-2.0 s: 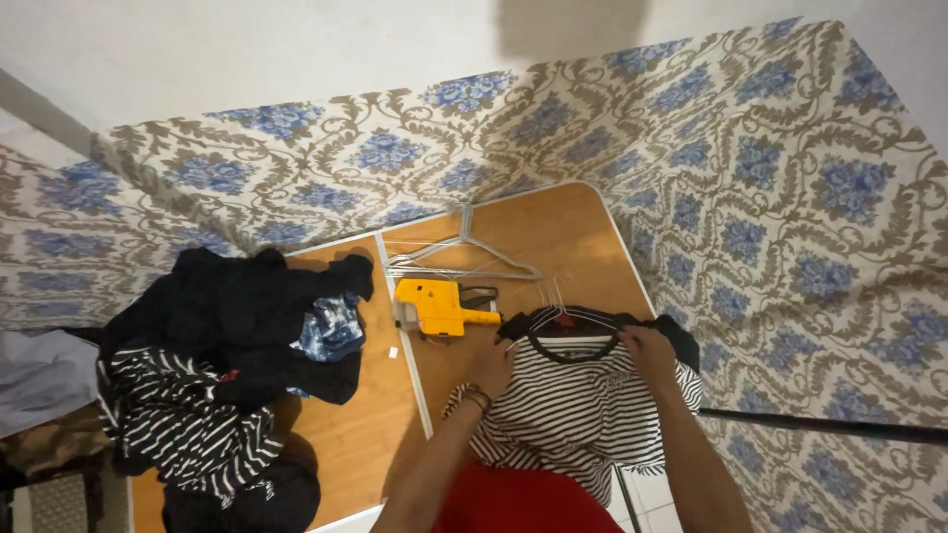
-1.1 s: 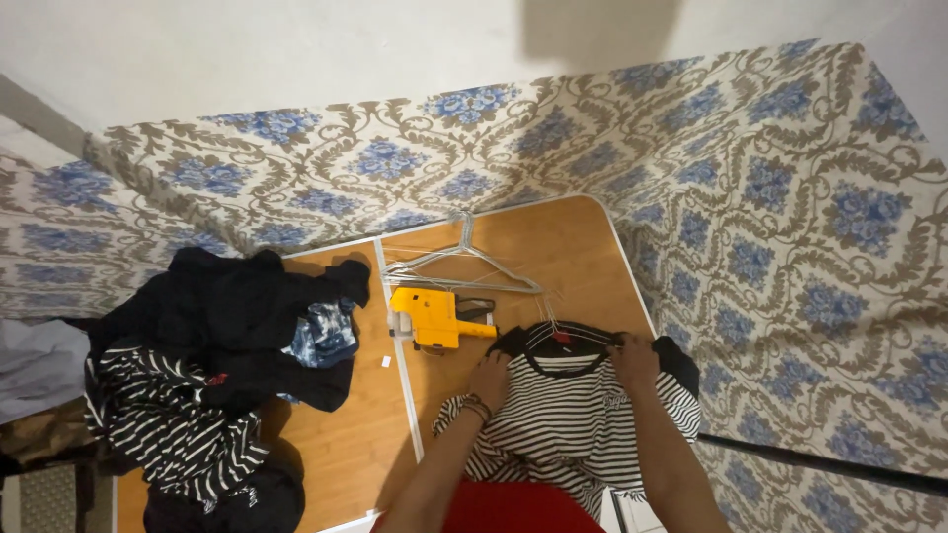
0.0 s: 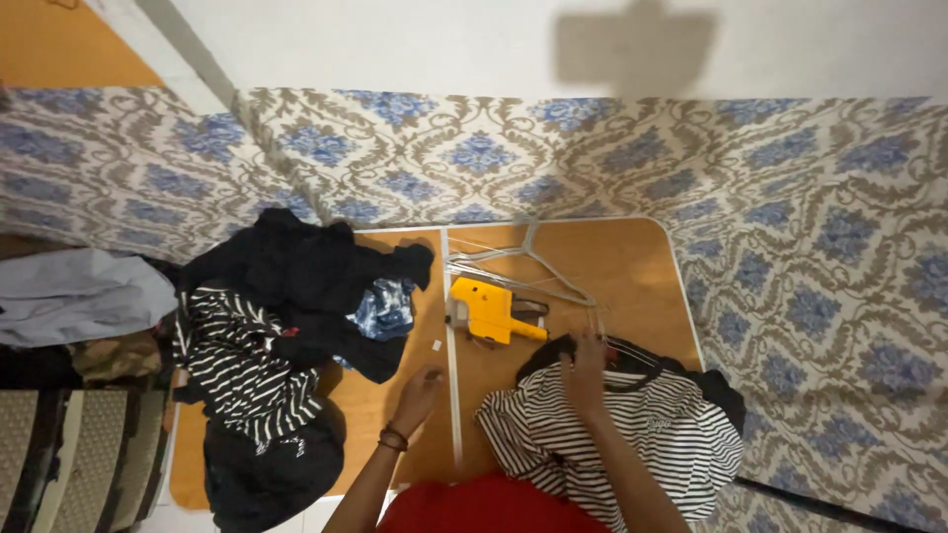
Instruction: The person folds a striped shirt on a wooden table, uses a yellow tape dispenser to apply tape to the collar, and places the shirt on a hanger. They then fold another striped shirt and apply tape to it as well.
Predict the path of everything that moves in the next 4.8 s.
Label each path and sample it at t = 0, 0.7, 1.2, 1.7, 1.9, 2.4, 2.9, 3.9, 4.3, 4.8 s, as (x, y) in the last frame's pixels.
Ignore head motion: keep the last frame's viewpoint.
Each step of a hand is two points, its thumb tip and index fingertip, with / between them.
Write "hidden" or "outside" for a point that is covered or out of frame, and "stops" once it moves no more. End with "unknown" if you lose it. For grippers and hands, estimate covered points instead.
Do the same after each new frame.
black shirt with white stripes: (249, 367) (249, 367) (249, 367) (249, 367) (249, 367) (249, 367) (238, 348) (332, 366) (391, 340) (419, 317)
black garment with red label: (338, 346) (338, 346) (322, 353) (324, 348) (320, 335) (318, 348) (335, 349) (246, 347) stops
left hand: (442, 376)/(442, 369) (423, 394)/(423, 388) (341, 356)/(336, 338) (330, 348)/(324, 336) (357, 347)/(354, 332) (405, 369)/(401, 354) (266, 335)/(217, 329) (401, 367)/(410, 360) (389, 371)/(371, 329) (351, 368)/(337, 336)
right hand: (564, 354)/(578, 329) (470, 400)/(471, 387) (462, 406)/(462, 386) (467, 400)/(467, 379) (454, 386)/(451, 364) (413, 370)/(410, 356) (428, 375)/(432, 356) (388, 372)/(384, 339) (438, 322)/(421, 316) (448, 315)/(456, 288)

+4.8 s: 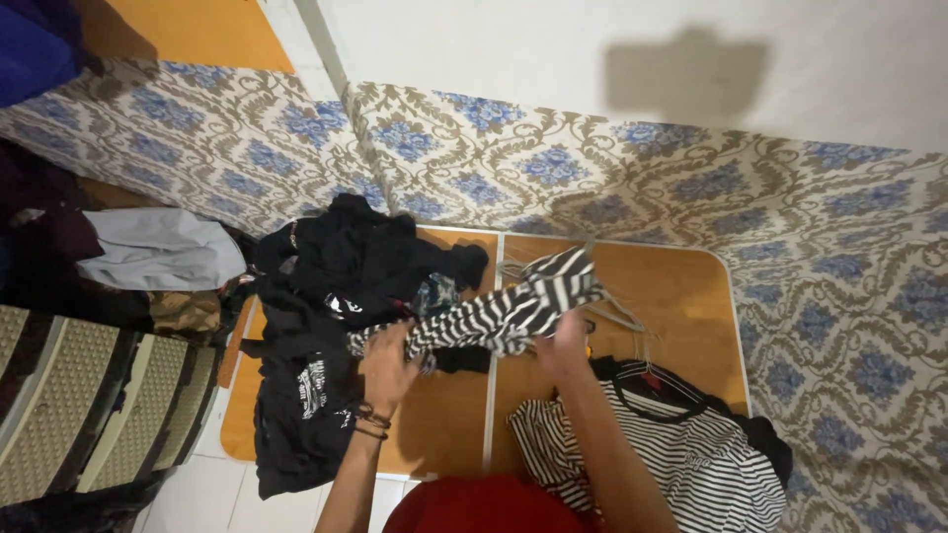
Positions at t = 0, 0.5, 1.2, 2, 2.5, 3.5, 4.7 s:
black shirt with white stripes: (481, 317) (457, 365) (468, 391) (464, 355) (455, 342) (504, 413) (498, 409)
left hand: (421, 355)/(413, 323) (419, 360)/(427, 359) (465, 397)/(458, 354) (418, 356)/(413, 361) (425, 322)/(443, 321) (465, 391)/(478, 384) (489, 351)/(482, 336)
right hand: (526, 317)/(536, 292) (538, 308)/(543, 294) (455, 373)/(458, 376) (532, 322)/(530, 318) (486, 363)/(480, 337) (520, 351)/(518, 346) (551, 326)/(554, 320)

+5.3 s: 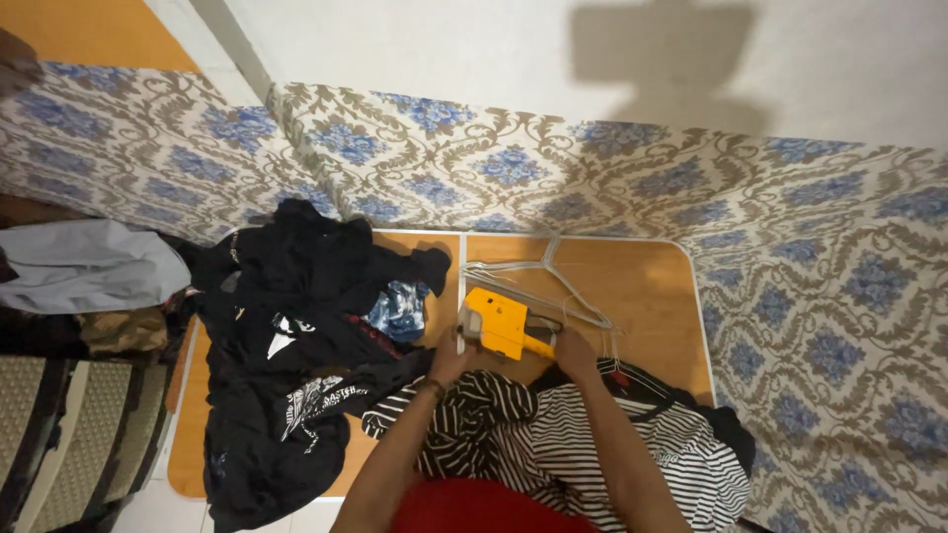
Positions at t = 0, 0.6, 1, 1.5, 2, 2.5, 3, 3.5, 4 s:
black shirt with white stripes: (474, 422) (467, 422) (469, 424) (470, 421) (467, 424) (463, 425) (468, 418) (441, 335) (473, 373)
left hand: (474, 344)/(464, 329) (466, 414)/(459, 381) (459, 424)/(445, 378) (455, 430)/(442, 378) (434, 433)/(436, 413) (429, 411)/(424, 398) (453, 402)/(446, 380) (360, 309)/(373, 275) (364, 391)/(398, 366)
right hand: (560, 338)/(563, 341) (523, 344)/(529, 319) (517, 351)/(532, 326) (512, 353)/(530, 328) (514, 356)/(531, 328) (521, 356)/(535, 330) (489, 381)/(484, 351) (531, 290)/(528, 281) (589, 379)/(584, 365)

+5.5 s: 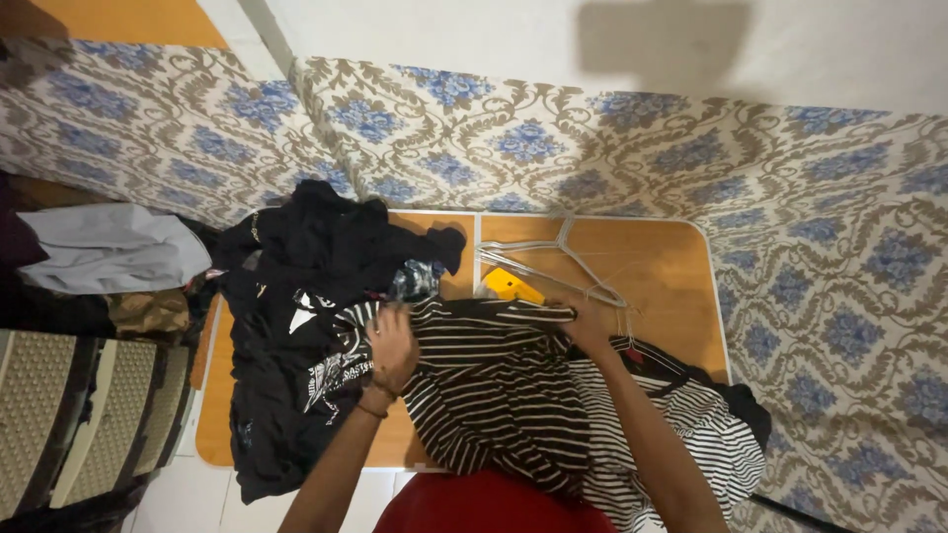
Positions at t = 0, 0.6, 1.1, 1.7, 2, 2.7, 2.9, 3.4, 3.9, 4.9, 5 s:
black shirt with white stripes: (492, 385) (490, 382) (463, 389) (461, 394) (464, 393) (459, 412) (463, 407) (466, 390) (490, 417) (486, 405) (485, 403)
left hand: (411, 332)/(409, 309) (418, 461)/(435, 444) (447, 385)/(449, 365) (457, 326)/(454, 322) (461, 325)/(460, 313) (484, 331)/(491, 324) (463, 326)/(472, 320) (432, 311)/(428, 306) (436, 349)/(432, 342) (461, 336)/(454, 319) (462, 334)/(455, 320)
right hand: (551, 316)/(551, 301) (579, 301)/(579, 288) (556, 327)/(553, 307) (570, 335)/(572, 335) (576, 336)/(574, 332) (494, 352)/(488, 321) (499, 357)/(503, 357) (536, 336)/(536, 328) (541, 382)/(537, 372) (536, 336)/(544, 312) (534, 340)/(544, 312)

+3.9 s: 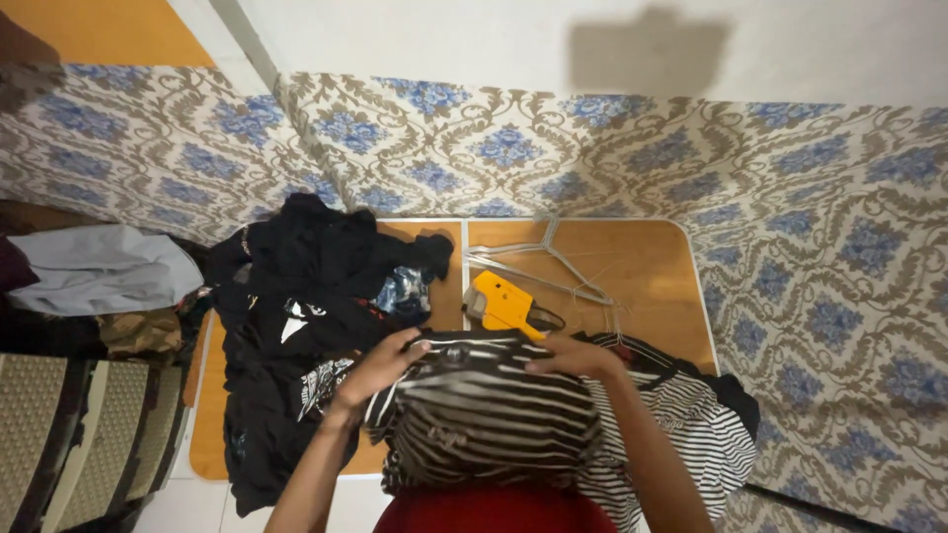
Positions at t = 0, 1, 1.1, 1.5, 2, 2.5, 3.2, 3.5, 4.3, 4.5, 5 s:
yellow label gun tape dispenser: (505, 303) (502, 297) (501, 297) (500, 297) (501, 293) (516, 278) (543, 282) (530, 307) (510, 337) (511, 333) (526, 335)
left hand: (425, 346)/(421, 340) (451, 335)/(444, 319) (452, 333)/(445, 320) (436, 338)/(432, 326) (434, 344)/(424, 330) (436, 328)/(434, 319) (432, 325)/(422, 307) (449, 301)/(468, 297) (446, 319)/(484, 314) (438, 323)/(478, 316) (447, 328)/(489, 312)
right hand: (530, 374)/(527, 365) (525, 332)/(531, 308) (524, 337)/(532, 308) (531, 337)/(534, 311) (524, 332)/(533, 309) (532, 315)/(542, 292) (554, 327)/(557, 315) (537, 348)/(532, 347) (520, 381)/(521, 374) (522, 379)/(520, 365) (533, 375)/(527, 359)

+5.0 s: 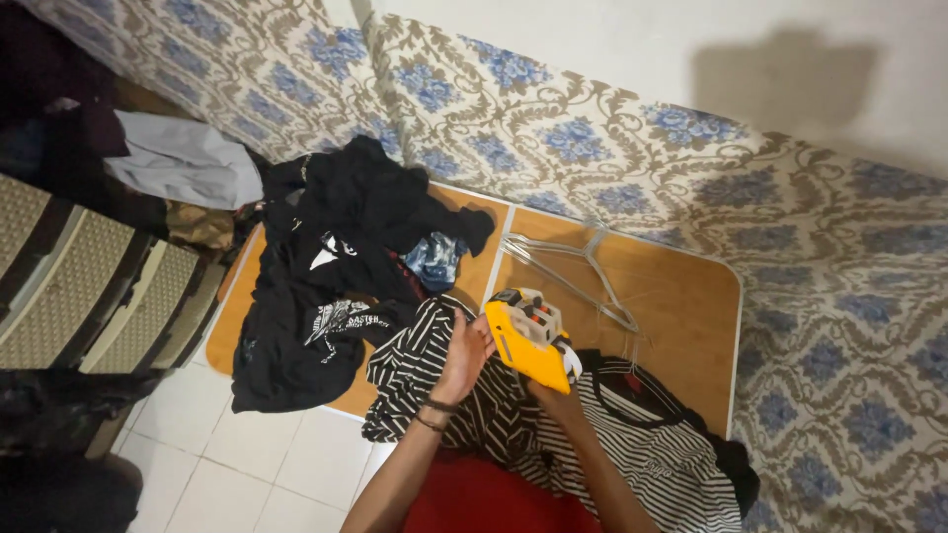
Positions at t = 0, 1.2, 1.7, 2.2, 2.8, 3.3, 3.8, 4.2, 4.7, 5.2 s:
yellow label gun tape dispenser: (529, 341) (531, 345) (551, 339) (567, 314) (560, 323) stops
small white sticker: hidden hidden (473, 297) (466, 318) (458, 338) (468, 333) (477, 326) (480, 326) (482, 326) (475, 316)
left hand: (456, 310)/(503, 308) (462, 309)/(502, 309) (443, 301)/(479, 291) (465, 321)/(469, 320) (462, 346)/(463, 337) (471, 344)/(473, 333) (475, 348)/(482, 324) (473, 350)/(474, 320) (462, 319)/(458, 309) (475, 330)/(472, 310)
right hand: (531, 382)/(530, 365) (536, 382)/(542, 361) (552, 385)/(563, 376) (572, 345)/(591, 345) (566, 357)/(591, 348) (563, 356)/(590, 347) (489, 329)/(485, 330) (483, 328)/(479, 333) (484, 328)/(482, 330) (473, 330)/(474, 334)

